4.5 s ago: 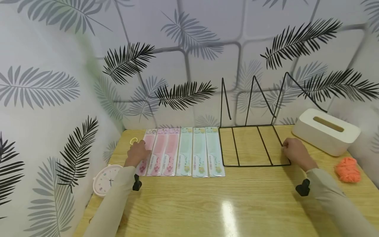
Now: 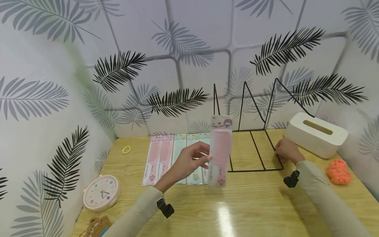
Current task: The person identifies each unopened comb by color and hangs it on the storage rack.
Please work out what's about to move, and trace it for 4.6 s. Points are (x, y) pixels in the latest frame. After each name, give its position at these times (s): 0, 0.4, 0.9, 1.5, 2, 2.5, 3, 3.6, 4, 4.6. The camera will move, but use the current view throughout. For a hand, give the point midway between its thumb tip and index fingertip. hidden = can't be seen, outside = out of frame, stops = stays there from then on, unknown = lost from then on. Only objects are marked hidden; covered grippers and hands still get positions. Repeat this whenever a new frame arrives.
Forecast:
pink packaged comb: (220, 151) (221, 151) (221, 148) (219, 129) (215, 112) (217, 110) (213, 107) stops
left hand: (211, 152) (211, 153) (211, 152) (209, 133) (207, 117) (207, 116) (194, 122) (167, 135) (161, 145) (156, 152)

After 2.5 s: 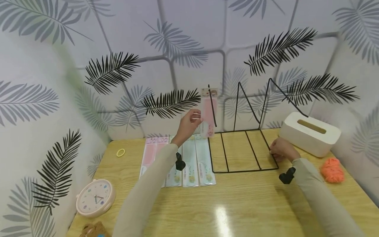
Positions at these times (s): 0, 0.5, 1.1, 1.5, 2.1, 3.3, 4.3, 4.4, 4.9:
pink packaged comb: (148, 157) (148, 157) (148, 157) (148, 157) (145, 162) (147, 142) (173, 120) (177, 122) (195, 135)
left hand: (202, 117) (189, 123) (163, 137) (156, 147) (151, 154) (149, 138) (177, 125) (180, 127) (193, 141)

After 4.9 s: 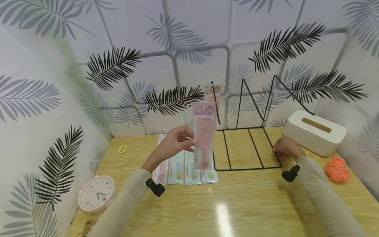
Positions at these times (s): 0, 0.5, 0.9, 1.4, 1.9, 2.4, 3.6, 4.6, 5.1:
pink packaged comb: (204, 135) (209, 143) (212, 147) (217, 150) (216, 147) (215, 132) (210, 115) (214, 114) (214, 114)
left hand: (195, 139) (200, 146) (203, 150) (208, 151) (208, 148) (208, 133) (204, 120) (171, 135) (162, 148)

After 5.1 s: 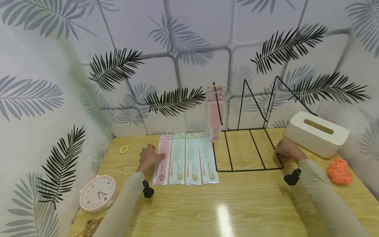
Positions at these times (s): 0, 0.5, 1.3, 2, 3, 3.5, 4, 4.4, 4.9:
pink packaged comb: (163, 159) (163, 163) (158, 141) (171, 119) (199, 133) (209, 144) (218, 154) (221, 153) (219, 148)
left hand: (163, 149) (162, 154) (158, 136) (170, 117) (193, 128) (201, 139) (209, 148) (212, 147) (213, 141)

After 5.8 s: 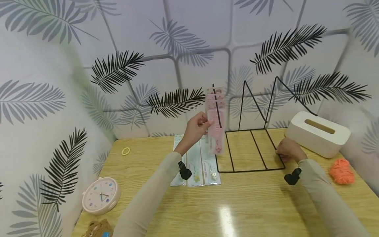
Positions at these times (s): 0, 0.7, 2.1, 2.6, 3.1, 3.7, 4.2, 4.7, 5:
mint green packaged comb: (178, 140) (178, 140) (178, 159) (184, 162) (181, 136) (194, 120) (209, 123) (224, 132) (228, 136)
left hand: (210, 122) (208, 131) (181, 154) (180, 154) (178, 134) (186, 123) (196, 130) (210, 141) (216, 146)

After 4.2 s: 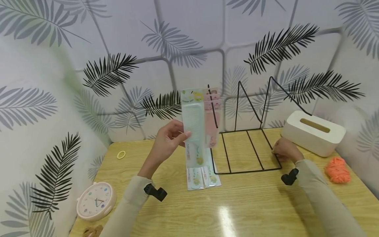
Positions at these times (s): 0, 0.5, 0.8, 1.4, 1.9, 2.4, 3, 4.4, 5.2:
mint green packaged comb: (195, 128) (212, 140) (220, 145) (239, 151) (251, 153) (254, 152) (257, 152) (245, 118) (243, 118)
left hand: (190, 132) (205, 143) (211, 148) (229, 153) (241, 154) (244, 153) (246, 154) (237, 117) (239, 138)

